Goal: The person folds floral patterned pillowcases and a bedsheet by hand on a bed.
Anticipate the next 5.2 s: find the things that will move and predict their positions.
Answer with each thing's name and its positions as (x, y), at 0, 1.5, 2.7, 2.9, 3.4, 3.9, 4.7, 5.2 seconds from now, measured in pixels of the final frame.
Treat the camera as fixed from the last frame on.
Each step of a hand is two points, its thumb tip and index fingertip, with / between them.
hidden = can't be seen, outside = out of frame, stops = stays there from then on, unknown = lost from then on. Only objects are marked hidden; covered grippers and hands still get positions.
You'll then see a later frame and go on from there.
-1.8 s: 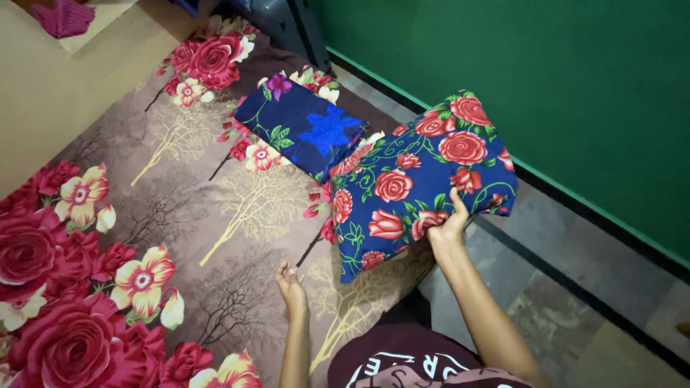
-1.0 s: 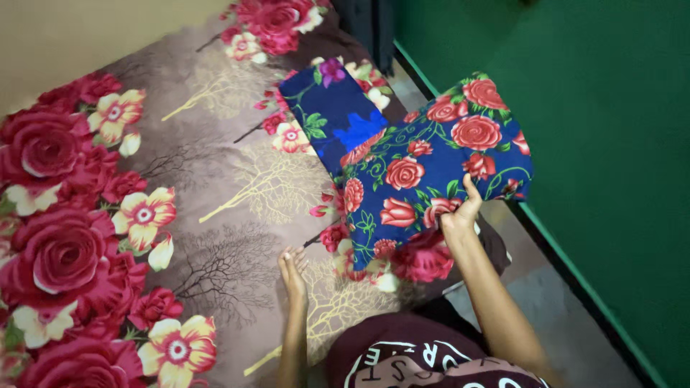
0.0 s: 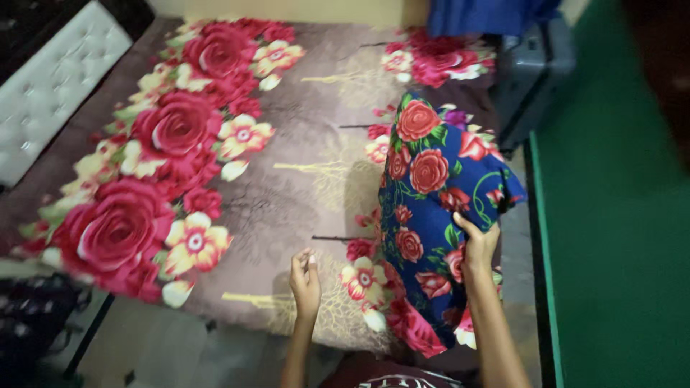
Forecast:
blue pillow with red rose print: (440, 210) (234, 203) (288, 222) (287, 225) (279, 213) (235, 237) (157, 285) (38, 303)
left hand: (311, 259)/(309, 251) (154, 244)/(112, 223) (243, 278)/(232, 251) (241, 276)/(244, 259) (224, 270)/(240, 262) (149, 287)/(160, 275) (58, 344)/(75, 351) outside
right hand: (456, 216)/(468, 200) (263, 198)/(262, 169) (256, 217)/(236, 201) (228, 212)/(219, 192) (299, 167)/(292, 127) (332, 198)/(337, 169) (212, 229)/(219, 217) (108, 246)/(126, 228)

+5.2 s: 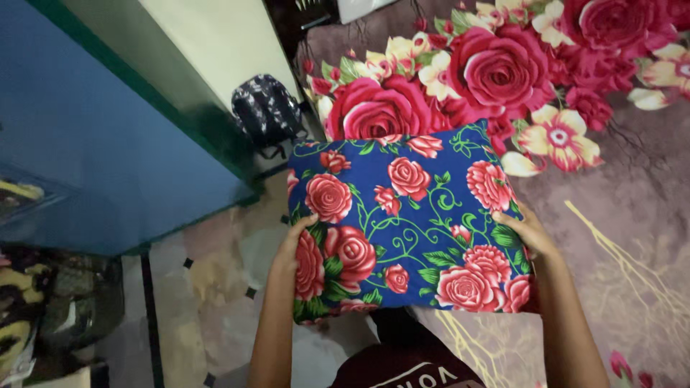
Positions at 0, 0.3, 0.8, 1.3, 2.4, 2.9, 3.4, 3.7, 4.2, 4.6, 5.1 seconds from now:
blue pillow with red rose print: (408, 224) (403, 171) (403, 135) (365, 100) (373, 41) (372, 48) (391, 14) outside (395, 8) (395, 9) (400, 3)
left hand: (314, 218)/(319, 212) (318, 162)/(319, 170) (324, 133)/(324, 142) (297, 85)/(302, 84) (322, 34)/(326, 35) (319, 62)/(324, 60) (341, 57)/(343, 56) (361, 24)/(360, 27) (357, 34)/(350, 33) (361, 19)/(350, 16) (366, 12)/(362, 7)
right hand: (495, 215)/(497, 198) (485, 169)/(490, 158) (473, 128)/(470, 120) (437, 108)/(443, 107) (428, 66)/(444, 62) (414, 65)/(430, 60) (435, 14)/outside outside (366, 59)/(387, 51) (383, 63)/(386, 74) (382, 54)/(380, 64)

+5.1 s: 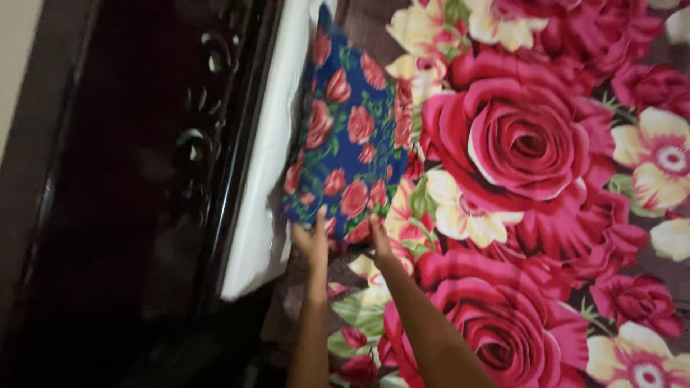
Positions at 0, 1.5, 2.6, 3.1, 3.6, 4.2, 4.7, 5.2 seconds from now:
blue pillow with red rose print: (350, 140) (349, 177) (330, 217) (327, 232) (345, 244) stops
left hand: (322, 210)/(306, 204) (327, 248)/(309, 239) (320, 268)/(317, 238) (341, 285)/(332, 254) (413, 346)/(422, 317) outside/(525, 382) outside outside
right hand: (374, 216)/(371, 216) (371, 277)/(364, 275) (329, 277)/(354, 252) (369, 299)/(392, 274) (451, 337)/(488, 319) outside outside outside

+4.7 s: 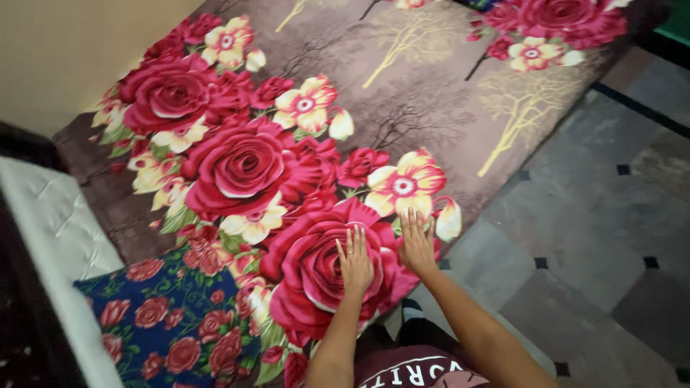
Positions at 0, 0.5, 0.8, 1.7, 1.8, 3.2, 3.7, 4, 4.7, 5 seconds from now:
left hand: (370, 256)/(360, 229) (429, 224)/(421, 197) (447, 205)/(437, 178) (535, 101)/(521, 78) (545, 96)/(530, 73) (642, 18)/(627, 7) (631, 2)/(613, 6) (625, 11)/(600, 18) (627, 14)/(596, 21) (631, 9)/(597, 16)
right hand: (398, 244)/(405, 212) (446, 212)/(464, 181) (462, 188)/(482, 155) (563, 75)/(576, 41) (575, 68)/(587, 34) (625, 36)/(626, 27) (645, 20)/(642, 11) (634, 26)/(635, 16) outside (633, 2)/outside

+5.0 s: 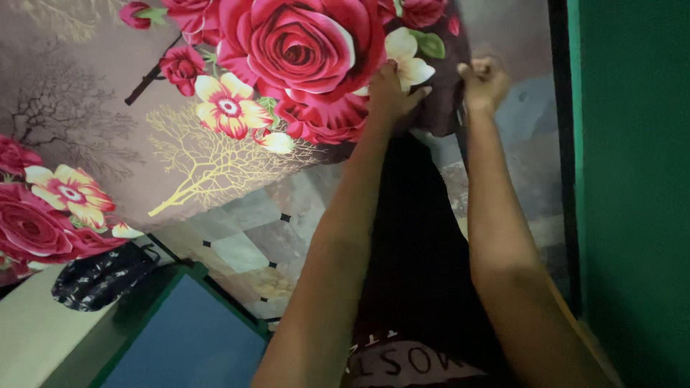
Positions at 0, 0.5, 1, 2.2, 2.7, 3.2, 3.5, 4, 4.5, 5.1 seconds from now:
left hand: (428, 91)/(392, 61) (419, 84)/(395, 62) (407, 86)/(387, 78) (408, 83)/(394, 81) outside outside outside outside outside outside
right hand: (460, 64)/(471, 57) (405, 36)/outside (375, 24)/outside outside outside outside outside outside outside unknown

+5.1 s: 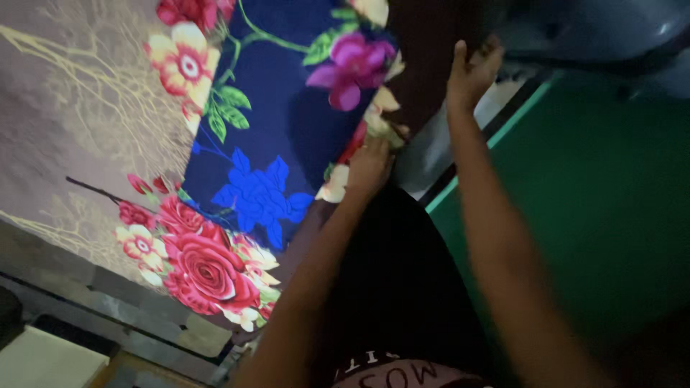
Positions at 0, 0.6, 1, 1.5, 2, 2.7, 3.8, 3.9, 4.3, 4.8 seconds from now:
folded navy cloth with blue and purple flowers: (280, 113) (280, 113) (280, 113) (280, 113) (280, 113) (280, 113) (280, 113) (280, 113) (280, 113) (306, 120)
left hand: (389, 151)/(386, 139) (411, 100)/(414, 70) (414, 95)/(412, 69) (476, 19)/outside outside outside outside outside (374, 68)/(366, 67) (313, 174)/(324, 168)
right hand: (455, 42)/(488, 33) (496, 20)/outside outside outside outside outside unknown

